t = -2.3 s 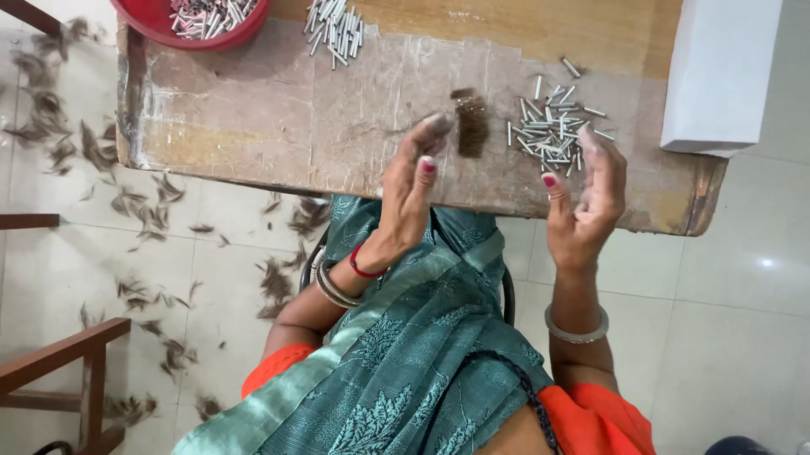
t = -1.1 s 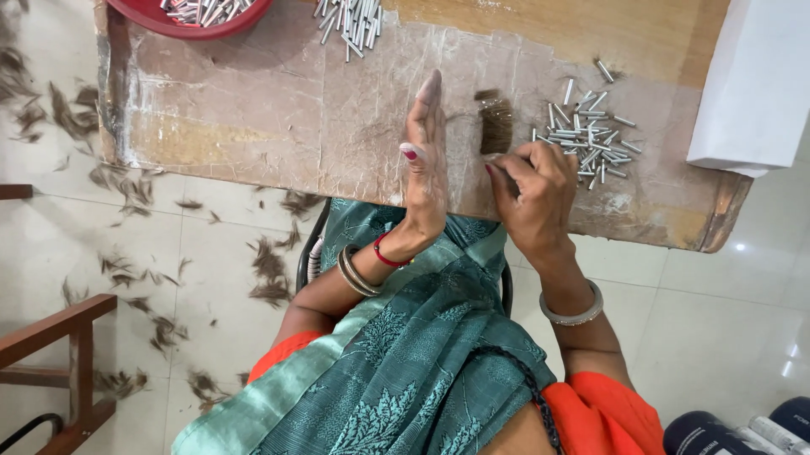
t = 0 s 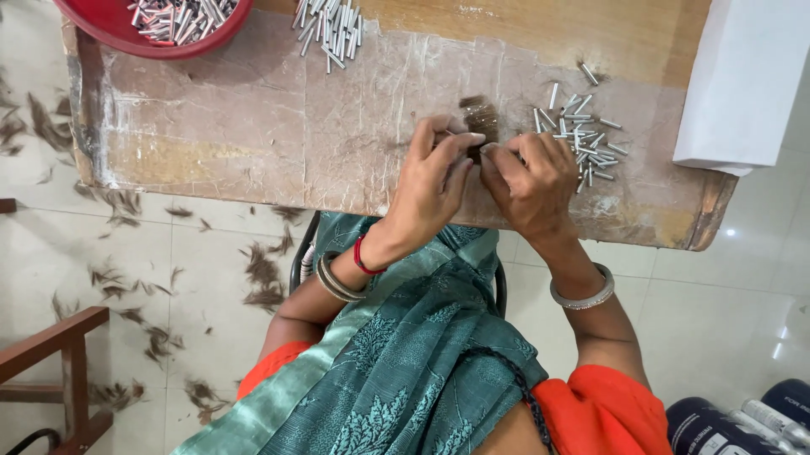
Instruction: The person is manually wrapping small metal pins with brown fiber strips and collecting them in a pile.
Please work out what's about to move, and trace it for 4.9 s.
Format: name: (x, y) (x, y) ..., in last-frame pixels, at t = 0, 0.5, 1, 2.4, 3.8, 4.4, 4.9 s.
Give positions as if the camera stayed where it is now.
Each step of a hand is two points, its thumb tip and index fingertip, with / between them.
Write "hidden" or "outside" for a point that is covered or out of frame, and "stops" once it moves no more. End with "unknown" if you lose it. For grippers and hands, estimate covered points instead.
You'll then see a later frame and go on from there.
small brown fiber tuft: hidden (474, 161) (503, 190) (463, 152) hidden (515, 152) (522, 146)
small silver metal pin: hidden hidden hidden hidden hidden (445, 79) (485, 144)
left hand: (468, 161)/(476, 129) (466, 169)/(472, 151) (491, 222)/(513, 164) (448, 145)/(453, 143) (319, 2)/(315, 0) (416, 83)/(408, 70) (460, 170)/(475, 155)
right hand: (481, 157)/(495, 154) (480, 165)/(486, 161) (509, 197)/(503, 180) (510, 149)/(531, 124) (549, 146)/(547, 145) (550, 144)/(540, 143) (513, 124)/(497, 91)

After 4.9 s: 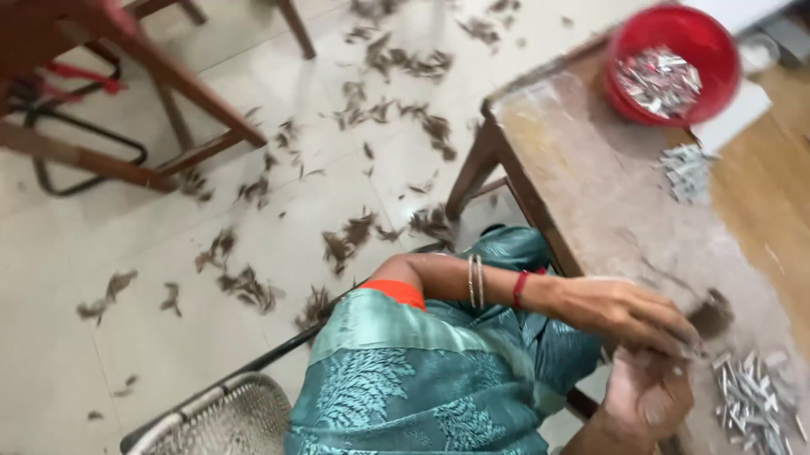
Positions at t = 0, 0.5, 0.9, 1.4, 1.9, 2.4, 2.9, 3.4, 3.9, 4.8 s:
small brown fiber tuft: (708, 379) (719, 380) (729, 382) (719, 393) (733, 395) hidden hidden hidden hidden hidden
small silver metal pin: (695, 353) (690, 343) (726, 369) (719, 384) (731, 393) (726, 406) (719, 409) (708, 395) (700, 380) (719, 399)
left hand: (648, 346)/(682, 351) (658, 343)/(684, 340) (716, 354)/(722, 357) (722, 381)/(713, 387) (711, 382)/(731, 382) (708, 390)/(724, 394) (706, 389)/(719, 392) (698, 378)/(706, 380) (690, 370)/(692, 363) (699, 377)/(701, 372)

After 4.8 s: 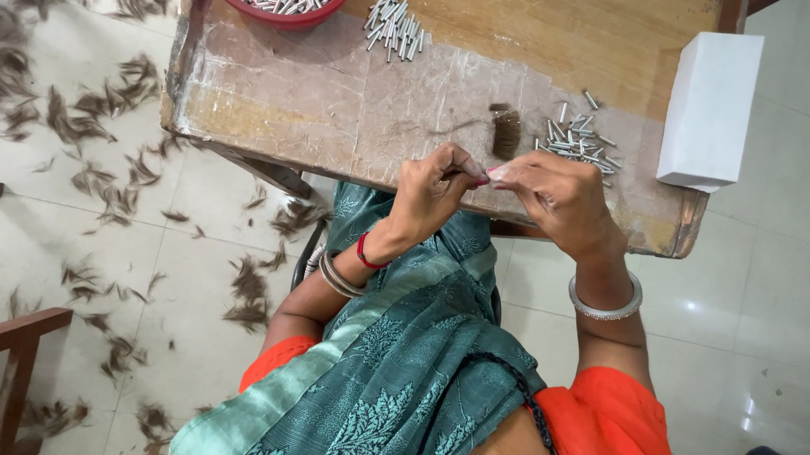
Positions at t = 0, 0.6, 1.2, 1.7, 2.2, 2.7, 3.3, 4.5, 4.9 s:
brown fiber bundle: (505, 131) (505, 131) (505, 131) (505, 131) (505, 131) (480, 156) (473, 153) stops
small silver metal pin: (489, 178) (489, 181) (488, 204) (497, 230) hidden hidden hidden hidden hidden
left hand: (474, 172)/(470, 169) (480, 182)/(477, 174) (476, 202)/(478, 197) (484, 226)/(489, 225) (424, 149)/(434, 141) (433, 154)/(443, 153) (433, 154)/(452, 110) (409, 169)/(424, 119) (417, 168)/(433, 126)
right hand: (509, 182)/(495, 170) (516, 181)/(501, 175) (520, 203)/(502, 198) (510, 229)/(507, 228) (493, 188)/(531, 130) (485, 171)/(470, 149) (486, 191)/(500, 146) (471, 192)/(478, 176) (470, 185)/(478, 180)

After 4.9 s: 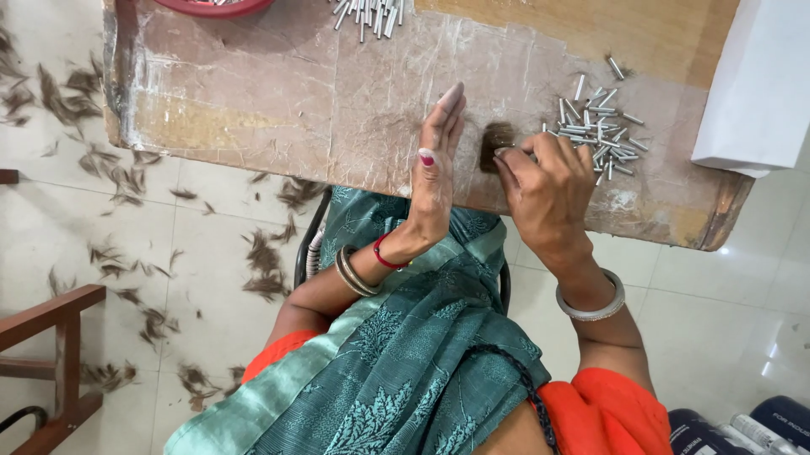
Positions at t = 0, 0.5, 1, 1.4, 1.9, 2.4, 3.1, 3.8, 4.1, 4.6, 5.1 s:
small brown fiber tuft: hidden (484, 163) (492, 171) (507, 182) (503, 176) (488, 165) (508, 161) (508, 153) (508, 150) (508, 176) (509, 159)
small silver metal pin: hidden hidden hidden hidden hidden hidden hidden hidden (493, 122) (506, 171) (512, 144)
left hand: (424, 156)/(448, 92) (473, 175)/(486, 151) (477, 173)/(481, 151) (493, 201)/(511, 174) (489, 183)/(492, 174) (479, 149)/(481, 150) (499, 156)/(507, 157) outside (465, 144)/(482, 136) (485, 194)/(505, 177) (498, 146)/(502, 140)
right hand: (496, 161)/(505, 155) (488, 165)/(497, 159) (499, 172)/(509, 165) (511, 194)/(509, 186) (504, 196)/(509, 191) (505, 164)/(502, 153) (502, 163)/(508, 165) (564, 158)/(570, 158) (535, 148)/(536, 141) (511, 176)/(509, 160) (522, 166)/(524, 143)

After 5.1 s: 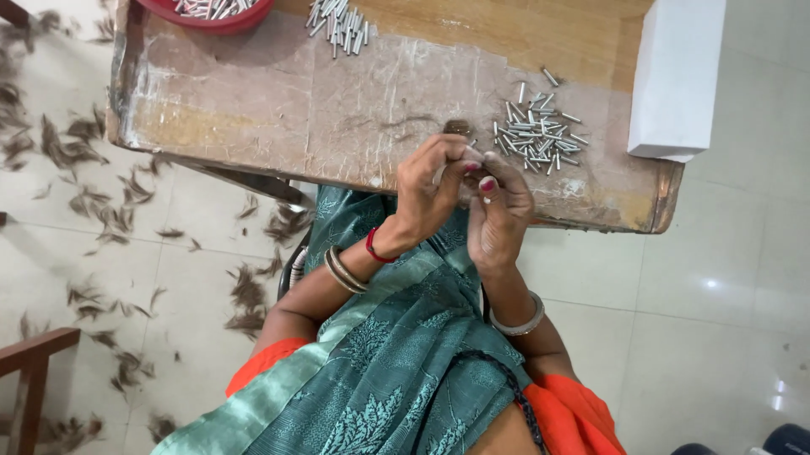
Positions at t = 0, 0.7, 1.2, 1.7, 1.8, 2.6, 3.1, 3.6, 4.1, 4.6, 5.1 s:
small silver metal pin: (477, 161) (482, 164) (482, 175) (481, 180) (480, 181) (463, 174) (461, 171) (463, 172) (466, 179) (474, 183) (475, 191)
left hand: (466, 163)/(468, 157) (475, 169)/(481, 171) (465, 177)/(474, 169) (456, 179)/(470, 170) (457, 179)/(470, 171) (447, 170)/(449, 168) (451, 168)/(440, 165) (453, 171)/(438, 155) (458, 178)/(444, 161) (463, 188)/(464, 176) (461, 194)/(469, 186)
right hand: (488, 179)/(487, 161) (484, 166)/(486, 169) (500, 177)/(501, 173) (494, 178)/(495, 177) (492, 179)/(493, 178) (469, 170)/(468, 165) (468, 165)/(465, 162) (481, 175)/(473, 158) (485, 176)/(473, 171) (499, 180)/(485, 176) (501, 198)/(483, 192)

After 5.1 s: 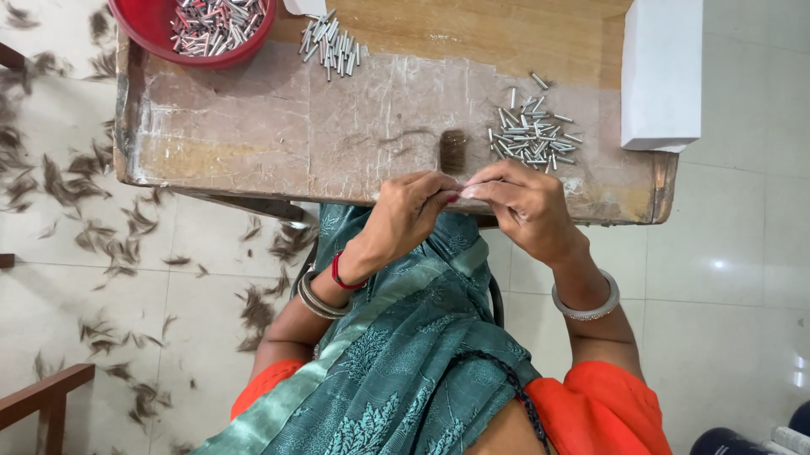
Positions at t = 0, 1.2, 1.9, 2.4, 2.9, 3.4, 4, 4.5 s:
small silver metal pin: (461, 191) (462, 221) (467, 228) hidden hidden hidden hidden hidden
small brown fiber tuft: hidden hidden hidden hidden hidden hidden (432, 191) (453, 192)
left hand: (447, 194)/(455, 186) (446, 219)/(451, 216) (453, 228)/(457, 226) (391, 174)/(414, 123) (370, 178)/(382, 125) (368, 173)/(378, 122) (426, 201)/(430, 176) (431, 202)/(431, 179)
right hand: (487, 196)/(467, 191) (470, 214)/(473, 212) (472, 225)/(479, 224) (484, 182)/(482, 139) (448, 205)/(454, 195) (442, 188)/(448, 181) (438, 192)/(443, 187) (456, 198)/(463, 196)

